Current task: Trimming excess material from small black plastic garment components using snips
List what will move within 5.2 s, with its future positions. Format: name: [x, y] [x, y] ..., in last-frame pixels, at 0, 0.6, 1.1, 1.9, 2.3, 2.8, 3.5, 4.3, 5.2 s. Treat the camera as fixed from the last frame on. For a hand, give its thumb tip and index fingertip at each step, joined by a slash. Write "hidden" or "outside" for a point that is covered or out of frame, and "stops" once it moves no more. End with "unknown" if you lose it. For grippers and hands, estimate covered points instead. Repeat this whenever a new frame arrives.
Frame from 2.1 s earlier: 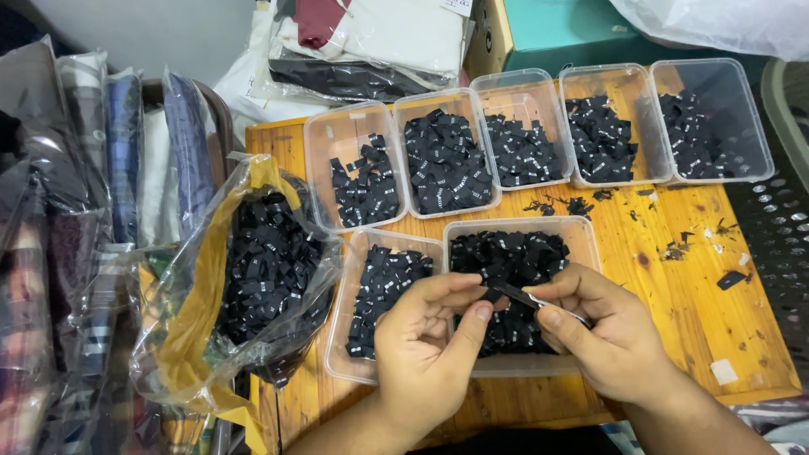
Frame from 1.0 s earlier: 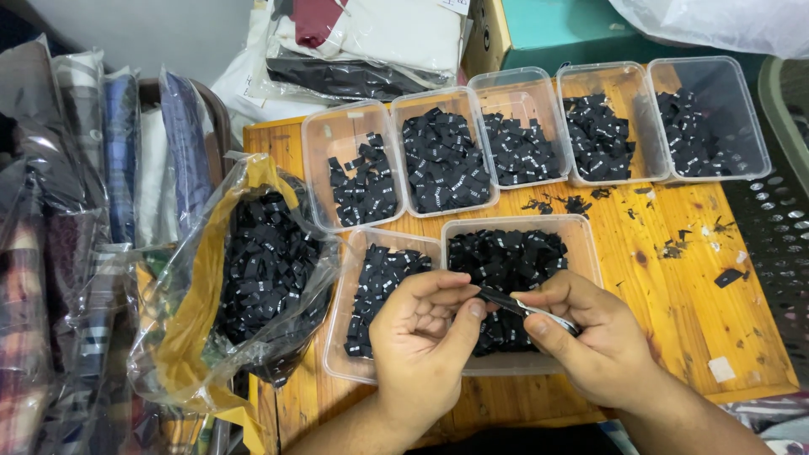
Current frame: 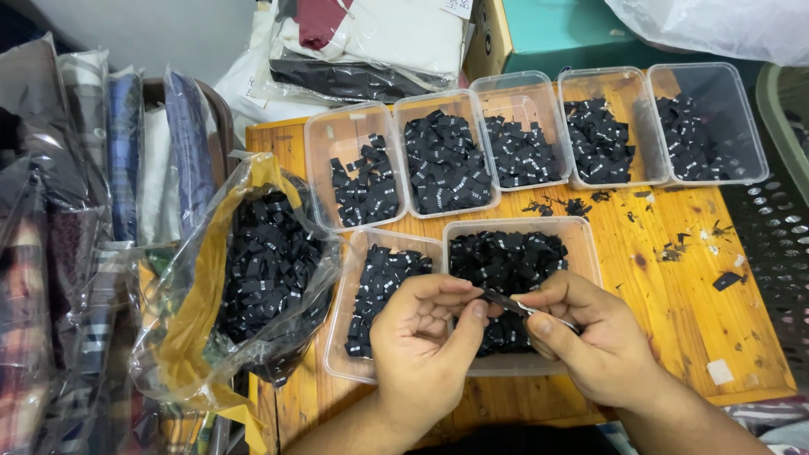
left hand: [480, 307]/[469, 289] [484, 308]/[474, 292] [481, 298]/[478, 290] [481, 303]/[480, 295] [481, 301]/[480, 296] [479, 301]/[479, 296] [477, 304]/[477, 299] [479, 303]/[482, 299] [488, 307]/[486, 291]
right hand: [534, 321]/[522, 309] [529, 323]/[523, 306] [537, 322]/[530, 298] [529, 326]/[525, 302] [529, 326]/[519, 301] [526, 328]/[521, 302] [523, 329]/[522, 308] [528, 325]/[519, 305] [542, 312]/[535, 293]

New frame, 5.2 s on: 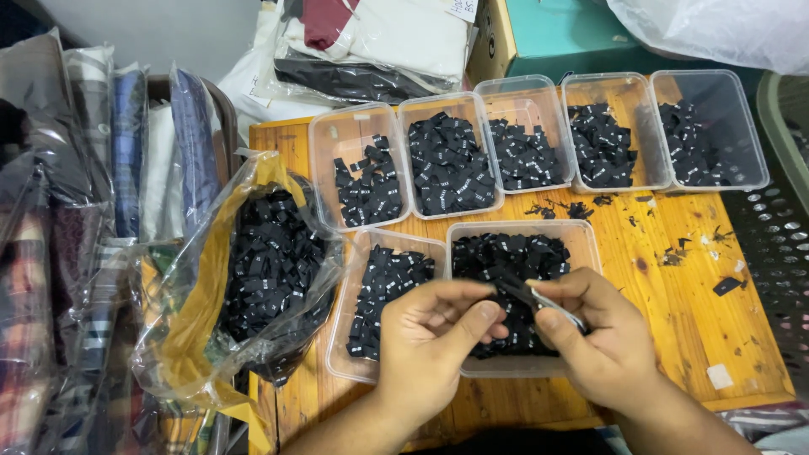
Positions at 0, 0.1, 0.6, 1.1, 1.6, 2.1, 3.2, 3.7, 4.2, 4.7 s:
black and white thread snips: [538, 300] [546, 291] [558, 280] [555, 298] [550, 301] [539, 306] [518, 325] stops
small black garment tag: [496, 297] [493, 299] [489, 312] [495, 311] [495, 296] [486, 288] [477, 307] stops
left hand: [492, 309]/[490, 293] [495, 312]/[483, 292] [486, 312]/[512, 293] [495, 313]/[502, 304] [496, 311]/[490, 289] [484, 299]/[487, 272] [475, 313]/[474, 304] stops
right hand: [545, 315]/[538, 296] [553, 304]/[547, 289] [579, 300]/[558, 281] [566, 321]/[553, 292] [556, 318]/[543, 290] [541, 319]/[529, 287] [521, 340]/[519, 316] stops

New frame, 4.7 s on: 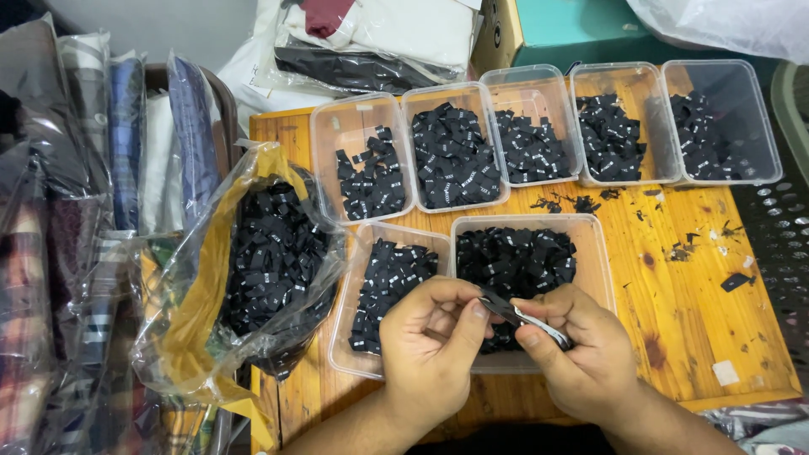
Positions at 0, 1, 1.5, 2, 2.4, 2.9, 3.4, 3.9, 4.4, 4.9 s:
black and white thread snips: [523, 318] [523, 321] [522, 320] [522, 321] [523, 322] [522, 320] [580, 280] [599, 255] [596, 243] [620, 241]
small black garment tag: [484, 301] [482, 302] [482, 303] [483, 303] [482, 305] [484, 304] [494, 303] [464, 283] hidden hidden
left hand: [479, 306]/[480, 300] [476, 306]/[476, 303] [477, 307]/[479, 301] [479, 308]/[479, 305] [479, 308]/[479, 308] [480, 308]/[480, 308] [493, 306]/[492, 299] [465, 293]/[470, 274] [421, 288]/[421, 289] [476, 327]/[474, 332]
right hand: [525, 331]/[521, 309] [524, 334]/[523, 308] [523, 334]/[522, 308] [524, 332]/[524, 310] [525, 334]/[524, 311] [524, 332]/[523, 308] [588, 300]/[586, 283] [602, 272]/[602, 261] [597, 248]/[598, 237] [624, 248]/[626, 239]

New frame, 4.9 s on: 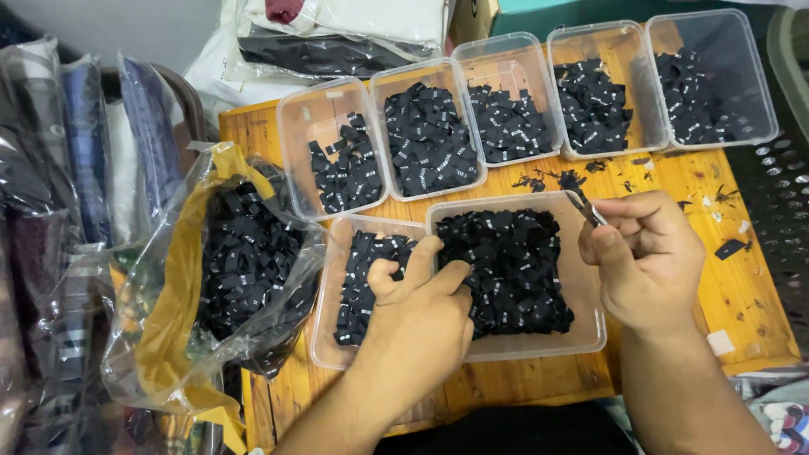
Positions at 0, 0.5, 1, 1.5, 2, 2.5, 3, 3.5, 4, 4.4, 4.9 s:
black and white thread snips: [595, 217] [598, 221] [623, 196] [622, 179] [540, 292] [527, 297] [520, 302] [513, 307] [508, 310] stops
small black garment tag: hidden [477, 278] [476, 298] [471, 313] [466, 283] [453, 280] [453, 282] [452, 292] [452, 296] stops
left hand: [454, 316]/[453, 320] [466, 302]/[464, 304] [462, 287]/[479, 293] [479, 317]/[458, 283] [461, 289]/[460, 273] [447, 287]/[452, 277] [448, 293]/[451, 285] [454, 294]/[457, 298] [453, 299]/[453, 302] [451, 302]/[451, 302] [452, 301]/[454, 310]
right hand: [599, 225]/[602, 214] [605, 236]/[601, 215] [620, 197]/[631, 189] [632, 184]/[630, 177] [543, 302]/[532, 283] [526, 311]/[520, 289] [519, 313]/[515, 292] [512, 320]/[508, 294] [507, 323]/[503, 297] [505, 327]/[502, 298] [507, 330]/[503, 301]

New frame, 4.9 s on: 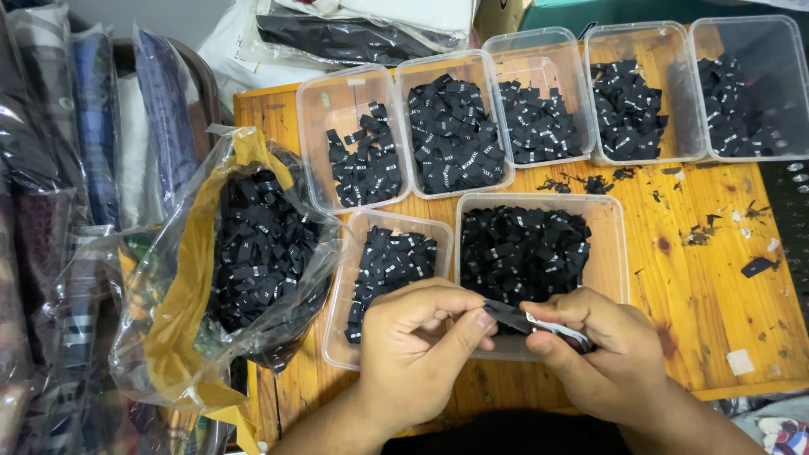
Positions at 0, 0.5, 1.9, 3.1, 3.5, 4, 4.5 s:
black and white thread snips: [536, 325] [534, 327] [567, 301] [567, 317] [548, 322] [528, 326] [525, 330]
small black garment tag: [488, 308] [487, 316] [486, 301] [489, 310] [487, 307] [475, 314] [473, 322]
left hand: [489, 310]/[490, 321] [490, 318]/[491, 328] [481, 315]/[476, 281] [481, 311]/[496, 296] [483, 311]/[488, 301] [464, 317]/[470, 317] [465, 324]/[471, 321]
right hand: [536, 340]/[532, 309] [532, 347]/[531, 313] [571, 313]/[567, 292] [567, 335]/[567, 296] [542, 341]/[547, 304] [526, 347]/[529, 305] [521, 353]/[525, 309]

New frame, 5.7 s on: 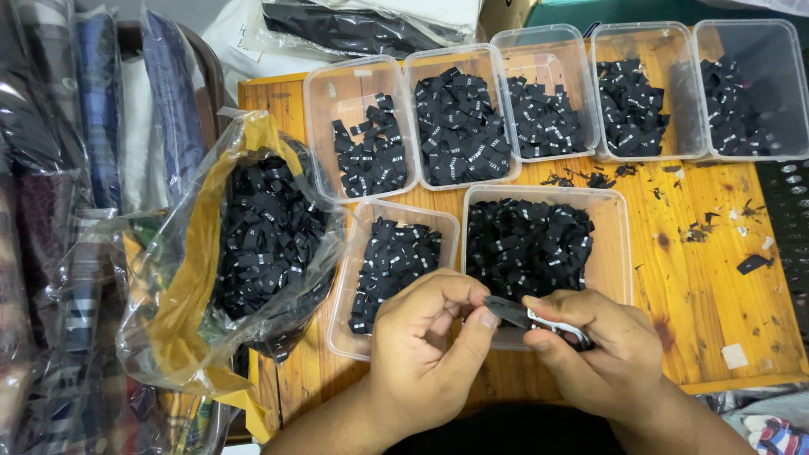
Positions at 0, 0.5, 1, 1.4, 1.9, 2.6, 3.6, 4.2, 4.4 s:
black and white thread snips: [536, 321] [536, 324] [537, 326] [550, 311] [530, 318] [531, 320] stops
right hand: [531, 339]/[536, 303] [531, 345]/[537, 307] [531, 344]/[539, 311] [559, 320]/[548, 299] [533, 332]/[530, 306] [534, 334]/[528, 306] [532, 338]/[532, 308] stops

